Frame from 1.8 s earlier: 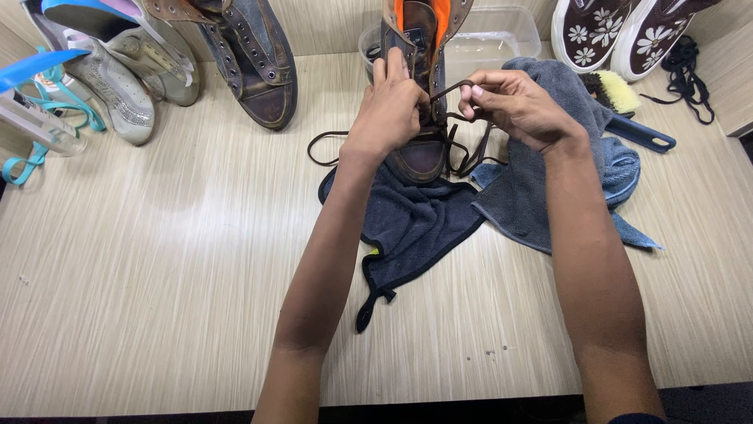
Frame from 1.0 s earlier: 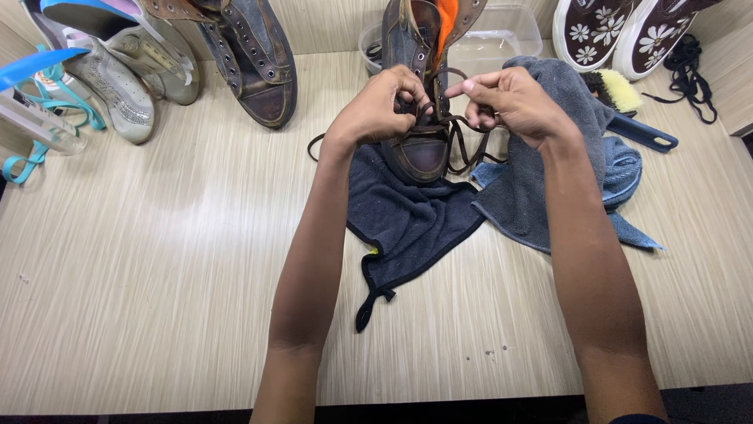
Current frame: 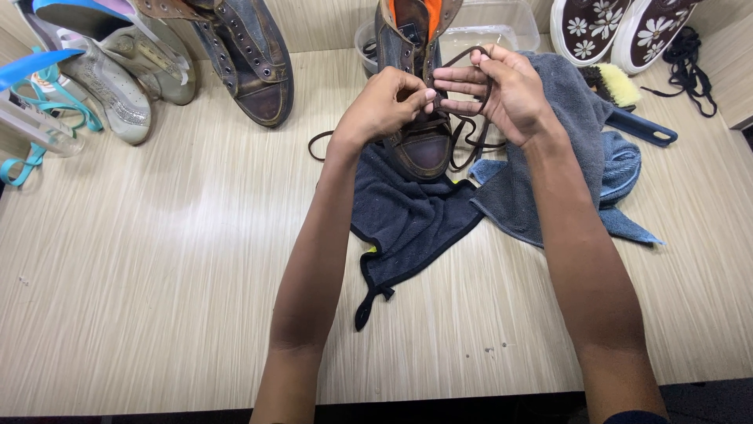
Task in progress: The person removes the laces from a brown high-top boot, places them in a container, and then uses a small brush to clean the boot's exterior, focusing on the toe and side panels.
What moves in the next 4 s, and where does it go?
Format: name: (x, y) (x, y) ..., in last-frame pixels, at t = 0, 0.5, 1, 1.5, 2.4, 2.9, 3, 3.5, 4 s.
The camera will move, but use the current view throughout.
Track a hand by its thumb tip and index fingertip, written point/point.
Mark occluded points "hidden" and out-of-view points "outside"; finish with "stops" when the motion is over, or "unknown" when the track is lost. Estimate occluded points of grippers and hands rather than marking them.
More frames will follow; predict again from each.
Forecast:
dark brown shoelace: (453, 118) (453, 113) (431, 117) (431, 118) (436, 122) (436, 119) (433, 116) (428, 104) (420, 122)
left hand: (436, 92)/(428, 117) (422, 89)/(413, 109) (412, 79)/(404, 104) (369, 61)/(349, 48) (419, 124)/(422, 106) (400, 99)/(421, 108) (396, 90)/(422, 90) outside (408, 109)/(408, 84)
right hand: (475, 56)/(475, 68) (488, 43)/(482, 51) (497, 41)/(482, 48) (483, 61)/(488, 69) (438, 97)/(439, 98) (458, 74)/(462, 82) (471, 59)/(477, 73) (592, 15)/(575, 19) (446, 78)/(431, 72)

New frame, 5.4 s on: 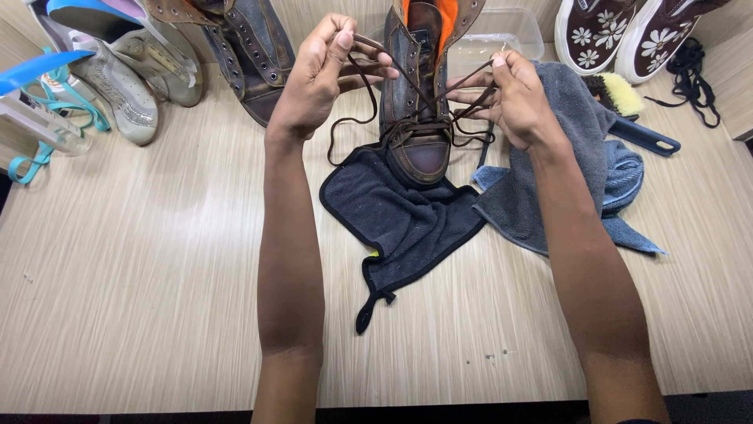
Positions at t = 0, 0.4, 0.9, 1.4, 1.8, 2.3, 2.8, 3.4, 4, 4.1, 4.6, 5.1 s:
dark brown shoelace: (428, 115) (436, 120) (445, 118) (454, 109) (460, 131) (439, 131) (407, 134) (397, 141) (459, 136) (463, 136) (428, 125) (411, 126)
left hand: (351, 30)/(356, 45) (351, 90)/(345, 98) (425, 92)/(410, 84) (406, 88)/(396, 81) (435, 97)/(420, 92) (426, 127)/(427, 106) (374, 101)/(376, 110) (438, 131)/(435, 125) (463, 139)/(447, 139) (465, 140)/(455, 142) (412, 15)/outside (369, 10)/(373, 2)
right hand: (496, 52)/(493, 71) (506, 62)/(504, 70) (502, 46)/(497, 61) (585, 42)/(565, 40) (488, 80)/(491, 73) (428, 112)/(446, 66) (454, 99)/(454, 66) (454, 101)/(456, 61) (453, 113)/(457, 71) (452, 115)/(457, 72) (438, 114)/(457, 70) (423, 155)/(412, 154)

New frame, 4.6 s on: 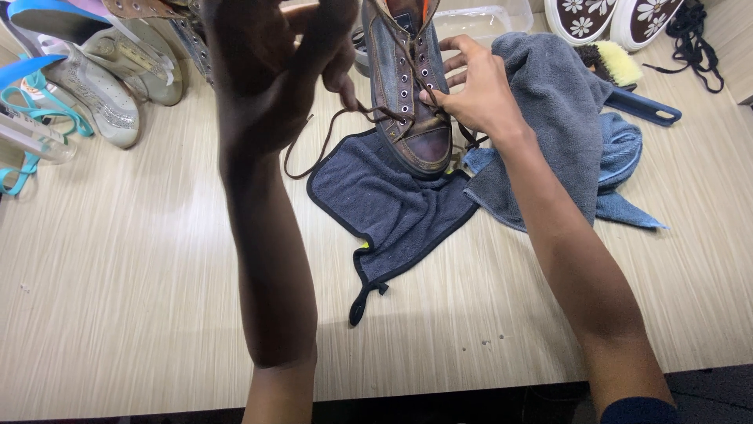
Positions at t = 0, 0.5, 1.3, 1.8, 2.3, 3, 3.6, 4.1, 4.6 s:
dark brown shoelace: (388, 113) (387, 114) (406, 137) (419, 142) (405, 161) (407, 158) (453, 160) (445, 177) (463, 230)
left hand: outside outside (412, 146)/(396, 119) (431, 117)/(444, 104) (390, 93)/(410, 80) (435, 140)/(444, 94) (432, 134)/(441, 118) (419, 135)/(434, 133) (448, 206)/(436, 223)
right hand: (419, 98)/(436, 51) (402, 143)/(392, 143) (419, 129)/(458, 152) (437, 112)/(432, 137) (414, 140)/(425, 132) (427, 134)/(432, 147) (437, 144)/(443, 165) (407, 89)/(426, 36) (404, 87)/(423, 73)

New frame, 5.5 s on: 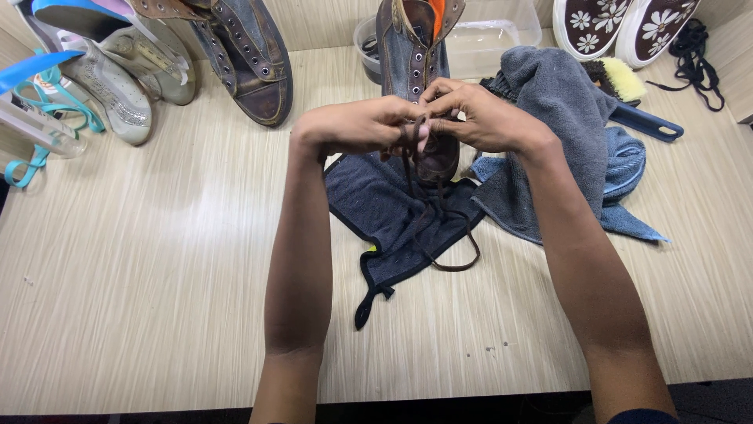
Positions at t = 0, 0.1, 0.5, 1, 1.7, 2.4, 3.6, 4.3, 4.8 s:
dark brown shoelace: (428, 194) (418, 194) (412, 190) (416, 198) (415, 209) (425, 213) (419, 216) (421, 215) (421, 221)
left hand: (407, 137)/(421, 150) (381, 174)/(434, 138) (415, 89)/(412, 102) (427, 116)/(435, 101) (412, 140)/(448, 97) (429, 147)/(453, 95) (426, 142)/(453, 95) (427, 147)/(451, 94) (432, 149)/(452, 94)
right hand: (420, 129)/(414, 138) (424, 121)/(419, 129) (444, 158)/(407, 138) (433, 129)/(421, 131) (429, 188)/(419, 199) (438, 151)/(450, 152) (450, 152)/(449, 162) (450, 159)/(458, 174) (451, 230)/(444, 223)

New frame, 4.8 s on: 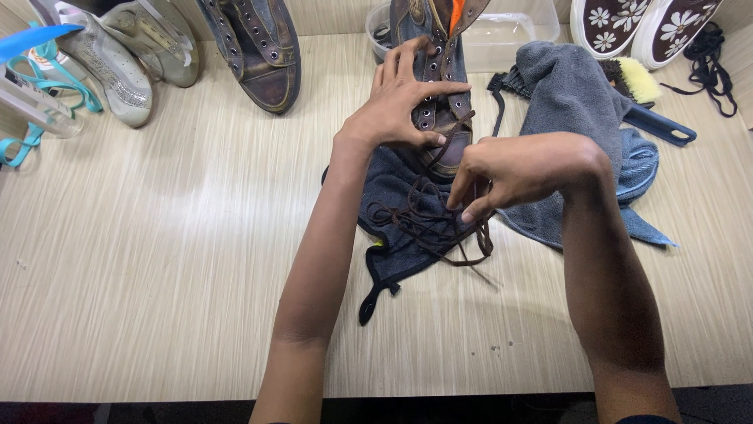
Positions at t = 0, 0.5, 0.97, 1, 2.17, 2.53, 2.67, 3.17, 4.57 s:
brown high-top boot with orange lining: (433, 80) (433, 80) (437, 77) (437, 77) (433, 75) (404, 39) (390, 39) (333, 37) (333, 37)
dark brown shoelace: (433, 218) (435, 218) (445, 216) (445, 216) (429, 219) (425, 216) (420, 216) (411, 207) (450, 181)
left hand: (445, 144)/(468, 88) (470, 132)/(465, 94) (477, 123)/(473, 90) (482, 121)/(478, 90) (417, 126)/(400, 154) (423, 148)/(408, 174) (420, 148)/(401, 175) (405, 90)/(387, 129) (391, 25)/(393, 62)
right hand: (464, 228)/(457, 220) (459, 121)/(467, 143) (517, 72)/(518, 100) (505, 80)/(506, 107) (427, 41)/(450, 20) outside unknown

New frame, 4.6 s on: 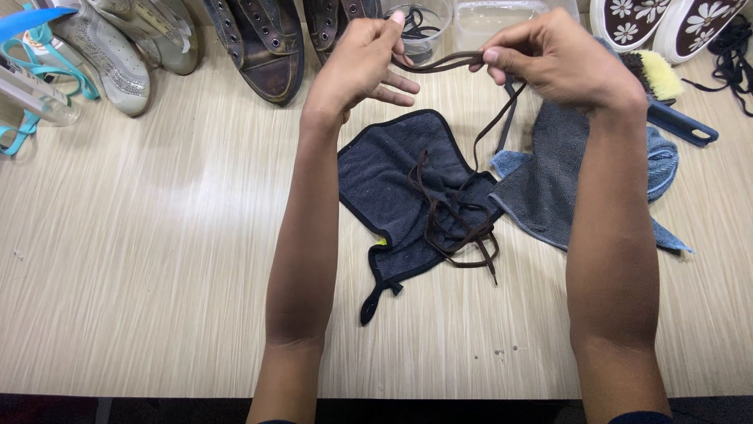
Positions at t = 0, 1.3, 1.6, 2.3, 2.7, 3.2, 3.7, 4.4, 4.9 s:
dark brown shoelace: (459, 183) (440, 184) (436, 174) (445, 93) (455, 62) (469, 77) (460, 65) (457, 56) (470, 47)
left hand: (400, 13)/(402, 54) (454, 36)/(446, 67) (434, 6)/(439, 25) (428, 15)/(435, 34) (456, 15)/(462, 36) (465, 50)/(466, 57) (441, 25)/(468, 12) (420, 12)/(421, 4) (468, 39)/(452, 16)
right hand: (479, 57)/(492, 86) (446, 48)/(421, 12) (432, 31)/(404, 59) outside/(501, 6) (450, 49)/(443, 43) (465, 27)/(463, 17) (451, 70)/(450, 52) (472, 9)/(450, 27) (473, 13)/(458, 21)

